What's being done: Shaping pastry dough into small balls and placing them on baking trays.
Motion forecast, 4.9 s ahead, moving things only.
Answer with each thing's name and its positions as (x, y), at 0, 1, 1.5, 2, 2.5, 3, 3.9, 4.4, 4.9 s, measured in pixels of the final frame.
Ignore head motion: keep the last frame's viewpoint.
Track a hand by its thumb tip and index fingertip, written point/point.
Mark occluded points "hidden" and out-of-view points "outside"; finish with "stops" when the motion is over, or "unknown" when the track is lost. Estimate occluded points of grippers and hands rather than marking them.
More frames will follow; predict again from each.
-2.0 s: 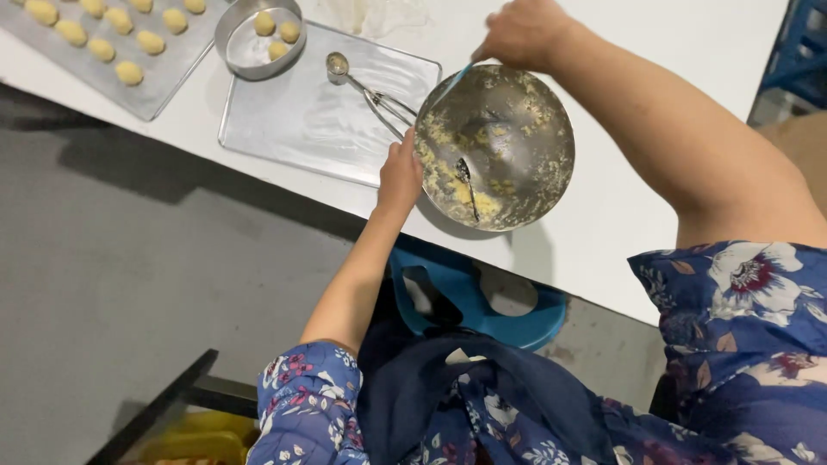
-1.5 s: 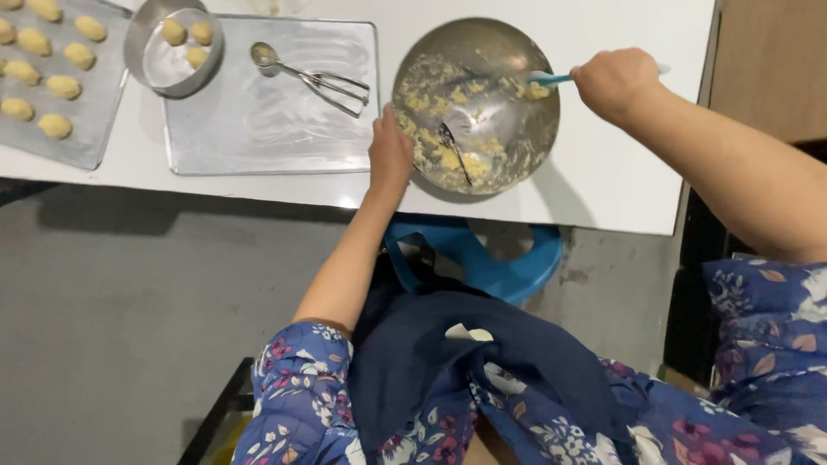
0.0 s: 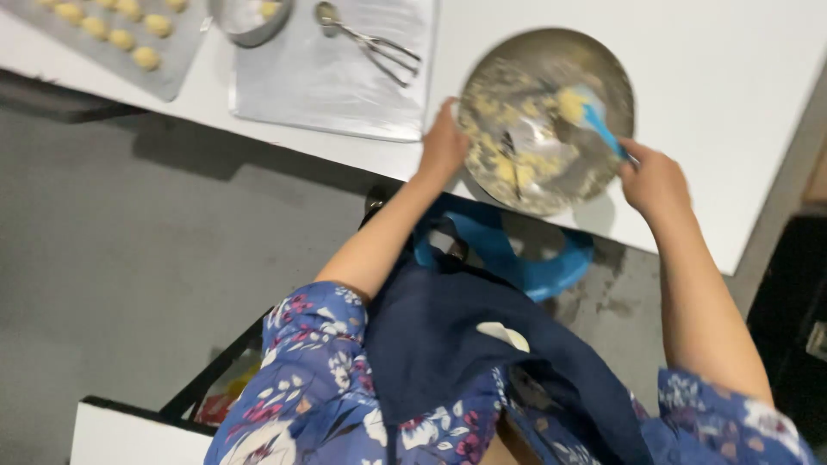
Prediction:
large steel mixing bowl: (547, 121) (586, 147) (580, 125) stops
blue-handled spatula: (603, 130) (546, 158) (591, 180) (605, 186) (601, 167) (604, 172) (585, 150) (584, 175) (578, 167)
dark metal measuring spoon: (510, 155) (510, 155) (544, 126) (627, 110) (598, 111) (587, 99) (597, 94) (664, 92) (734, 86)
yellow dough ball: hidden hidden hidden hidden hidden (539, 114) (549, 108) (590, 115) (615, 113)
left hand: (460, 141)/(454, 97) (502, 122)/(523, 86) (498, 151)/(494, 149) (535, 124)/(530, 133) (528, 124)/(526, 136) (520, 112)/(516, 121) (526, 111)/(523, 122) (553, 113)/(550, 127) (569, 107)/(570, 116)
right hand: (629, 170)/(623, 146) (556, 188)/(552, 173) (589, 219)/(593, 204) (602, 221)/(605, 207) (616, 195)/(610, 186) (616, 211)/(615, 197) (579, 199)/(588, 175) (586, 208)/(578, 202) (583, 182)/(570, 184)

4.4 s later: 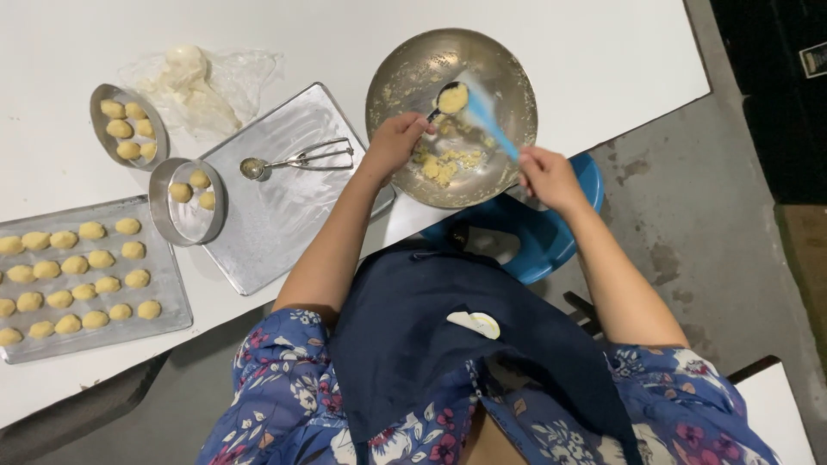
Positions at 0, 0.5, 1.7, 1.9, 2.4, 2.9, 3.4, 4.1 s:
blue-handled spatula: (498, 134) (488, 141) (429, 172) (421, 169) (482, 136) (471, 155) (461, 137) (470, 134)
dark metal measuring spoon: (443, 105) (451, 101) (390, 126) (393, 124) (412, 116) (414, 105) (411, 117) (412, 118)
yellow dough ball: (452, 98) (460, 95) (395, 120) (398, 119) (419, 111) (419, 99) hidden hidden
left hand: (423, 124)/(432, 133) (422, 122)/(428, 129) (376, 147)/(381, 156) (379, 145)/(382, 153) (396, 135)/(400, 145) (397, 125)/(403, 137) stops
right hand: (522, 159)/(514, 157) (497, 149)/(488, 159) (473, 189)/(469, 184) (464, 187)/(456, 176) (507, 171)/(506, 153) (514, 178)/(499, 164) (493, 170)/(477, 143) (493, 164)/(478, 140)

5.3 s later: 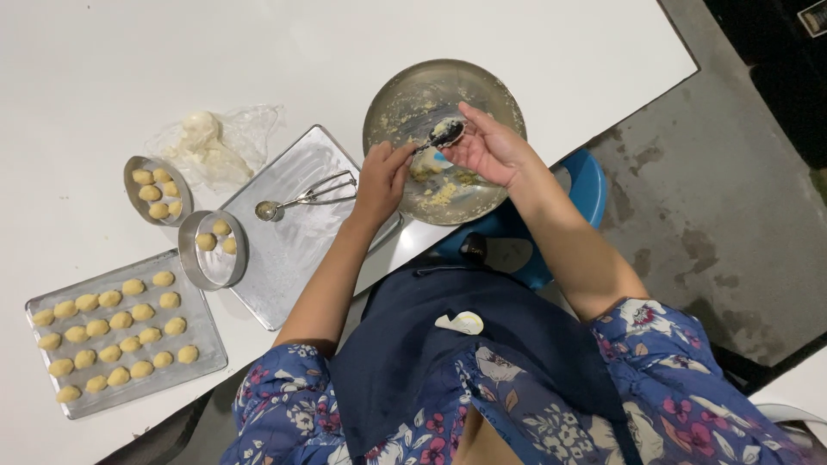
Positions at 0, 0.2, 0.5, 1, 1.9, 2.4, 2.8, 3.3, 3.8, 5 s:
dark metal measuring spoon: (439, 136) (437, 132) (440, 133) (414, 137) hidden hidden hidden hidden (332, 212) (332, 212)
yellow dough ball: (454, 137) (453, 133) (457, 134) (462, 125) (404, 143) (454, 139) (411, 145) (452, 146) (416, 153) hidden
left hand: (412, 159)/(418, 146) (410, 157)/(415, 146) (410, 155)/(417, 143) (398, 158)/(400, 153) (395, 97)/(403, 132) (399, 103)/(419, 92) (392, 111)/(409, 132) (425, 119)/(440, 101) (400, 117)/(418, 143) (216, 262)/(233, 255)
right hand: (468, 99)/(448, 120) (467, 96)/(443, 120) (468, 100)/(447, 114) (474, 101)/(457, 110) (462, 103)/(442, 98) (456, 99)/(453, 133) (462, 89)/(431, 92) (451, 112)/(447, 138) (479, 104)/(449, 97) (423, 162)/(410, 164)

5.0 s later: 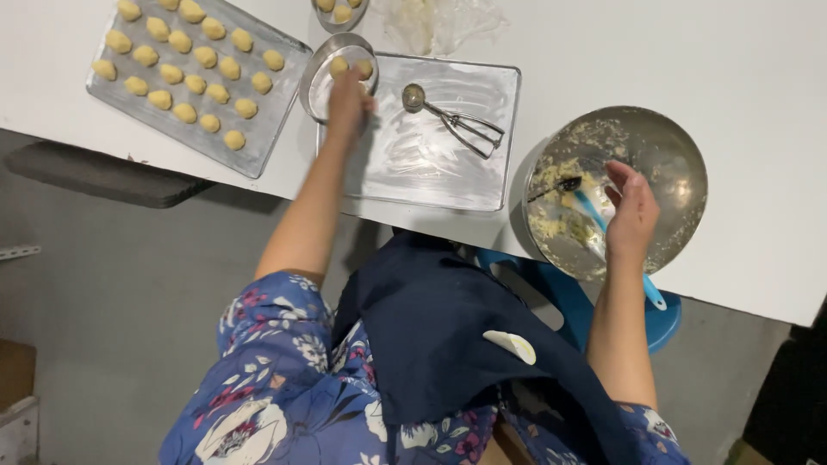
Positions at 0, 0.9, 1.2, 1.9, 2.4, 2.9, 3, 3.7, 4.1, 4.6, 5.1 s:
large steel mixing bowl: (616, 192) (616, 192) (616, 192) (616, 192) (616, 192) (622, 144) (619, 144) (614, 159) (615, 158) (617, 160) (621, 161)
blue-handled spatula: (605, 229) (605, 229) (605, 229) (627, 183) (603, 179) (683, 155) (676, 151) (644, 145) (640, 148) (606, 145) (611, 128)
dark metal measuring spoon: (560, 187) (560, 187) (560, 187) (574, 138) (618, 125) (644, 67) (642, 75) (625, 99) (630, 74) (631, 78) (636, 79)
left hand: (352, 70)/(363, 77) (354, 32)/(354, 6) (488, 95)/(498, 65) (542, 124)/(541, 123) (544, 125)/(542, 122) (549, 86)/(545, 77) (547, 91)/(547, 81) (534, 99)/(554, 82) (535, 94)/(555, 78) (537, 94)/(559, 76) (540, 97)/(561, 86)
right hand: (637, 178)/(612, 165) (643, 238)/(650, 230) (605, 210)/(628, 186) (637, 212)/(636, 207) (611, 209)/(606, 195) (691, 189)/(691, 187) (688, 180)/(687, 169) (650, 167)/(650, 151) (629, 182)/(647, 147) (612, 171)/(613, 160) (623, 145)/(622, 126)

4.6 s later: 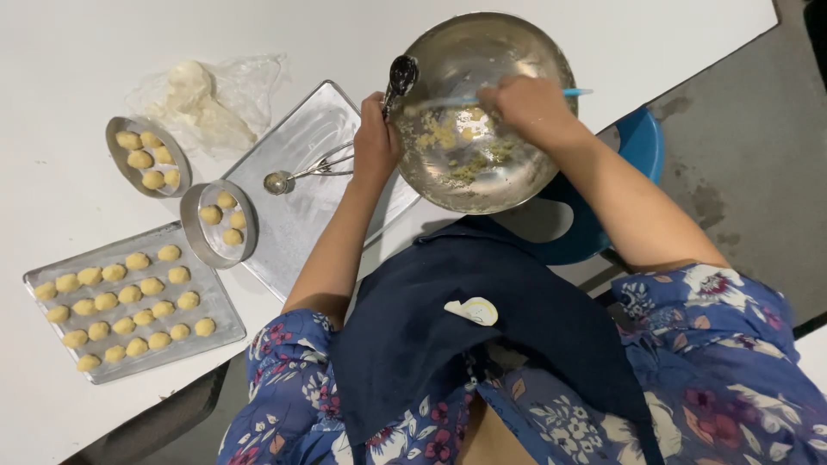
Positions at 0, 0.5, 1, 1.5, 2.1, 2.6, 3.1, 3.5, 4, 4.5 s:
blue-handled spatula: (476, 99) (462, 89) (508, 52) (515, 77) (526, 95) (456, 168) (467, 151) (520, 101) (512, 112) (506, 127)
dark metal measuring spoon: (399, 83) (402, 81) (406, 84) (422, 94) (434, 101) (436, 94) (416, 83) (420, 62) (443, 104) (442, 103)
lump of yellow dough: hidden hidden hidden hidden hidden (422, 150) (425, 127) (478, 67) (463, 76) (453, 88)
left hand: (386, 122)/(385, 98) (389, 123)/(392, 104) (391, 124)/(392, 108) (394, 131)/(398, 112) (406, 126)/(398, 106) (405, 125)/(401, 109) (397, 128)/(400, 111) (403, 98)/(393, 104) (438, 125)/(423, 134) (435, 119)/(429, 127)
right hand: (498, 113)/(491, 105) (483, 91)/(468, 79) (529, 53)/(526, 50) (542, 82)/(542, 76) (562, 106)/(554, 90) (476, 183)/(466, 169) (486, 166)/(477, 154) (539, 124)/(535, 108) (525, 130)/(517, 115) (532, 147)/(509, 127)

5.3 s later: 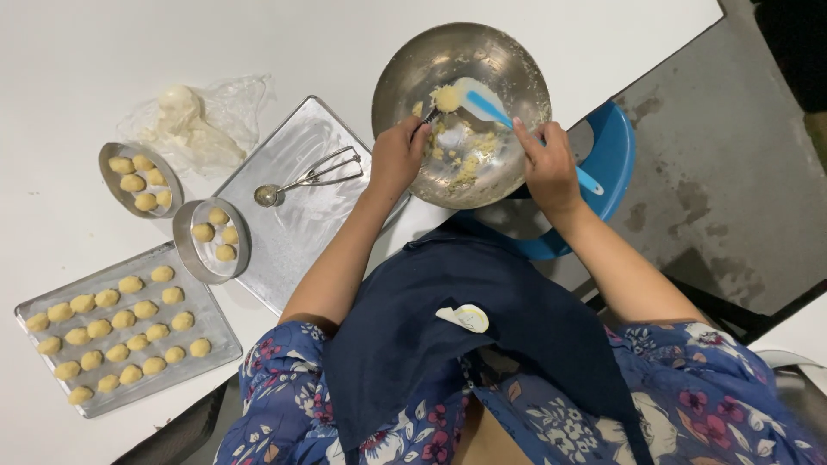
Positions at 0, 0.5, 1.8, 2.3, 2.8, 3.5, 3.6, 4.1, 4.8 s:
blue-handled spatula: (507, 123) (476, 138) (498, 125) (497, 136) (486, 133) (490, 128) (505, 118) (482, 150) (492, 135)
dark metal measuring spoon: (437, 107) (428, 115) (416, 98) (435, 117) (430, 122) (436, 118) (446, 113) (447, 102) (457, 101)
lump of yellow dough: (447, 98) (440, 104) (421, 92) (444, 104) (436, 105) (446, 103) (455, 106) (449, 90) (462, 91)
left hand: (429, 128)/(424, 132) (422, 131)/(418, 127) (400, 126)/(407, 132) (422, 131)/(431, 141) (422, 132)/(430, 144) (423, 133)/(431, 146) (424, 133)/(433, 144) (423, 127)/(431, 134) (429, 130)/(437, 137)
right hand: (535, 135)/(507, 116) (497, 159)/(477, 140) (527, 136)/(518, 126) (519, 149)/(503, 134) (505, 150)/(489, 131) (510, 147)/(496, 127) (527, 134)/(507, 115) (500, 172)/(489, 149) (510, 148)/(502, 150)

